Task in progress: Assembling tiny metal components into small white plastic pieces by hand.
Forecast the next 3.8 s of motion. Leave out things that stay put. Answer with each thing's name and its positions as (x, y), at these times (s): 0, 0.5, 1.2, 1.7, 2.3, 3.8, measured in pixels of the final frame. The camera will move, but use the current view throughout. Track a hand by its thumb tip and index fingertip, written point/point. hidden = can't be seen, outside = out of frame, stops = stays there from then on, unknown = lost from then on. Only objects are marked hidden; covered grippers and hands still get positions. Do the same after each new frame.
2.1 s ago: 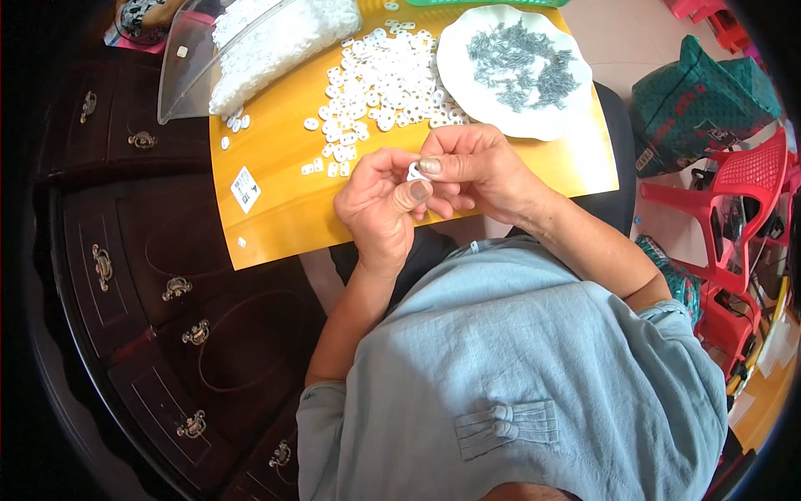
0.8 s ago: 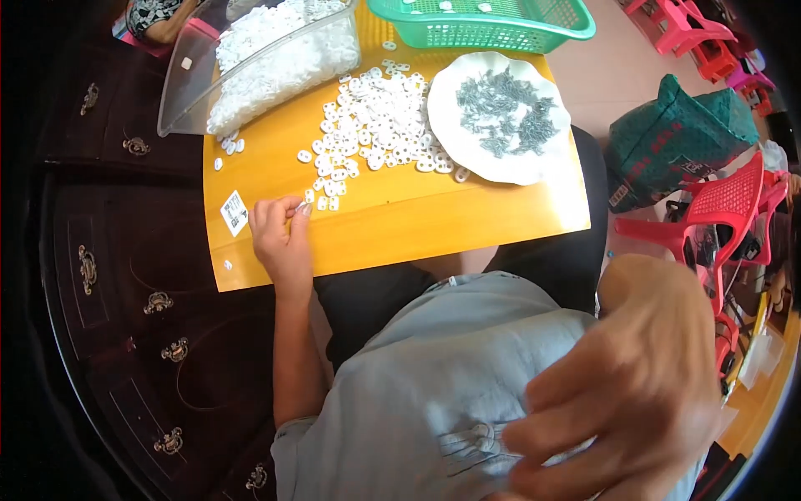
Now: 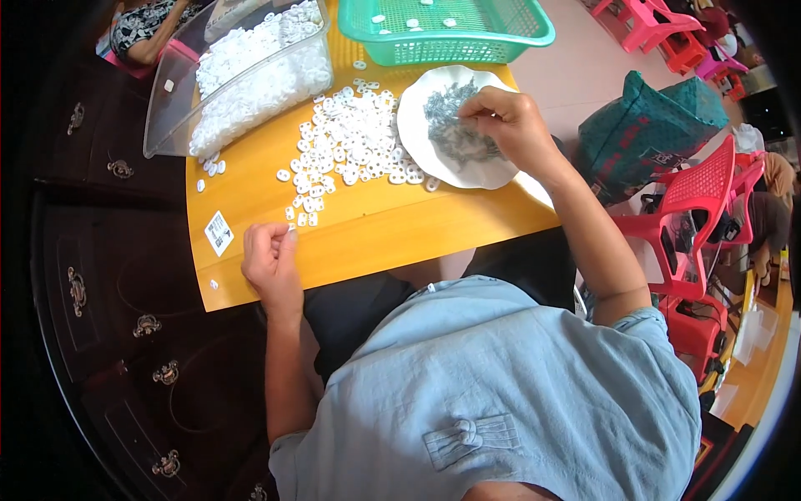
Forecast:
small white plastic insert: (292, 227) (312, 217) (346, 202) (346, 202) (346, 202) (372, 214)
tiny metal spring: (461, 118) (390, 157) (369, 235) (373, 234) (387, 213) (379, 211)
left hand: (292, 232)/(287, 231) (348, 205)/(348, 197) (362, 234)/(365, 232) (356, 235)/(352, 232) (356, 205)/(349, 201) (369, 214)/(366, 208)
right hand: (474, 123)/(465, 117) (409, 174)/(393, 159) (384, 237)/(379, 229) (382, 242)/(382, 232) (397, 221)/(396, 213) (388, 210)/(390, 211)

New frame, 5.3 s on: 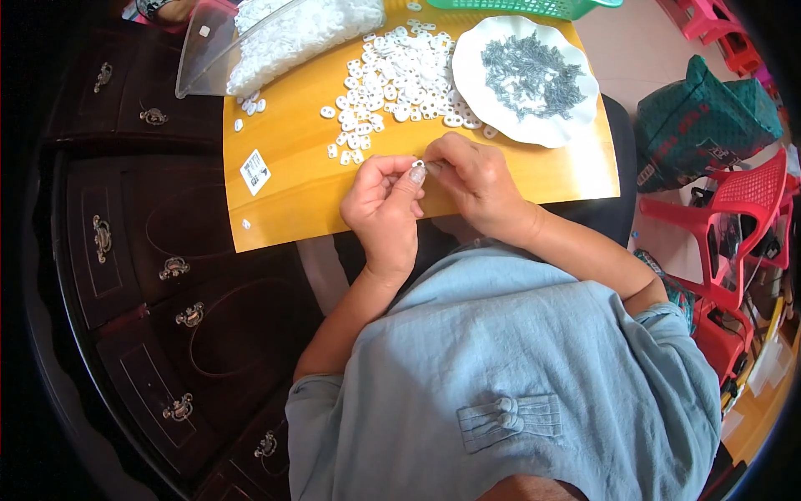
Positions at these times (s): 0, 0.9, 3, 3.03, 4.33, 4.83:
small white plastic insert: (418, 167) (415, 176) (385, 167) (386, 168) (382, 171) (367, 164)
oval white plastic shell: (453, 120) (453, 120) (453, 120) (453, 120) (453, 120) (430, 135)
tiny metal spring: (425, 164) (421, 172) (392, 166) (393, 166) hidden hidden
left hand: (418, 169)/(412, 161) (415, 175)/(414, 181) (380, 165)/(387, 169) (380, 165)/(388, 169) (374, 166)/(385, 171) (358, 163)/(370, 162)
right hand: (435, 168)/(435, 161) (434, 176)/(434, 170) (413, 158)/(409, 150) (412, 160)/(408, 151) (454, 148)/(448, 134) (440, 138)/(440, 132)

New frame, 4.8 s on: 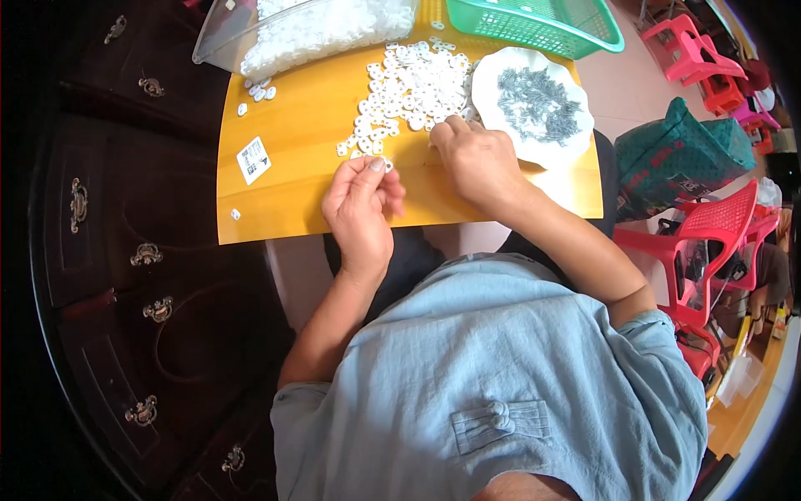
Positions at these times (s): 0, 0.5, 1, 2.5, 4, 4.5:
small white plastic insert: (384, 164) (411, 109) (410, 117) (441, 143) (455, 178) (456, 179)
oval white plastic shell: (429, 149) (406, 163) (405, 174) (431, 143) (435, 170) (434, 174)
left hand: (373, 162)/(383, 164) (397, 110)/(409, 108) (396, 117)/(417, 119) (435, 142)/(435, 144) (462, 186)/(451, 152) (463, 187)/(448, 156)
right hand: (448, 151)/(449, 145) (418, 167)/(408, 151) (416, 179)/(412, 167) (453, 136)/(446, 133) (466, 155)/(465, 170) (467, 161)/(465, 176)

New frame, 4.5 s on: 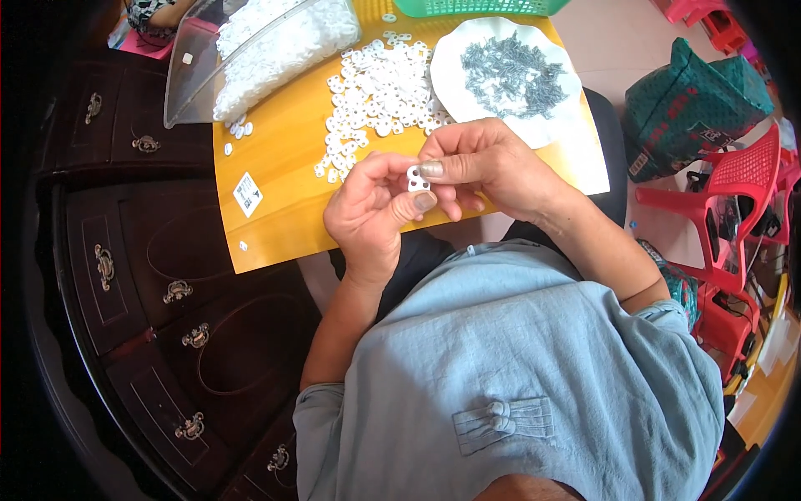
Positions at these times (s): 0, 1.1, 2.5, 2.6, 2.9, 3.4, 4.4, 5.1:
small white plastic insert: (419, 185) (425, 187) (409, 164) (409, 163) (399, 165) (406, 162) (408, 168) (405, 169)
oval white plastic shell: (416, 174) (421, 179) (415, 155) (415, 154) (428, 147) hidden hidden hidden
left hand: (428, 193)/(409, 162) (445, 189)/(418, 168) (406, 168)/(409, 175) (406, 168)/(409, 174) (393, 167)/(399, 168) stops
right hand: (425, 165)/(429, 180) (435, 170)/(436, 184) (423, 158)/(419, 161) (422, 157)/(419, 160) (433, 149)/(430, 156) unknown

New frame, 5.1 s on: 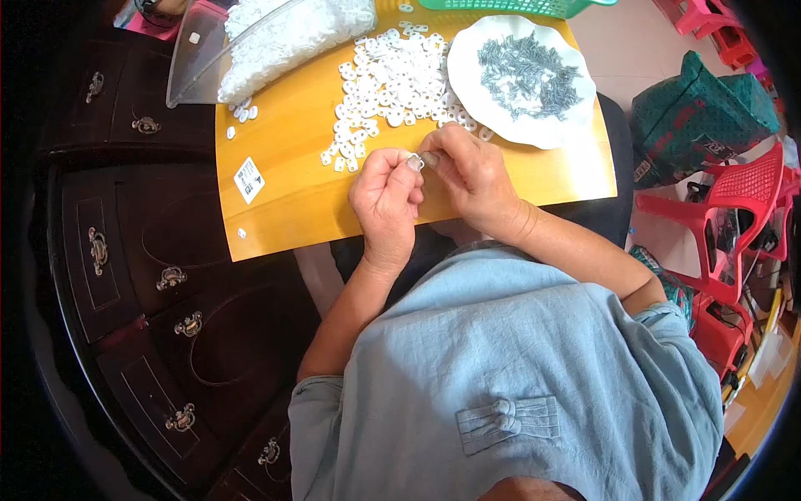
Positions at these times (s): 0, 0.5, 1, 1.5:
right hand: (437, 156)/(433, 149) (442, 142)/(431, 134) (442, 138)/(434, 131) (439, 138)/(431, 142)

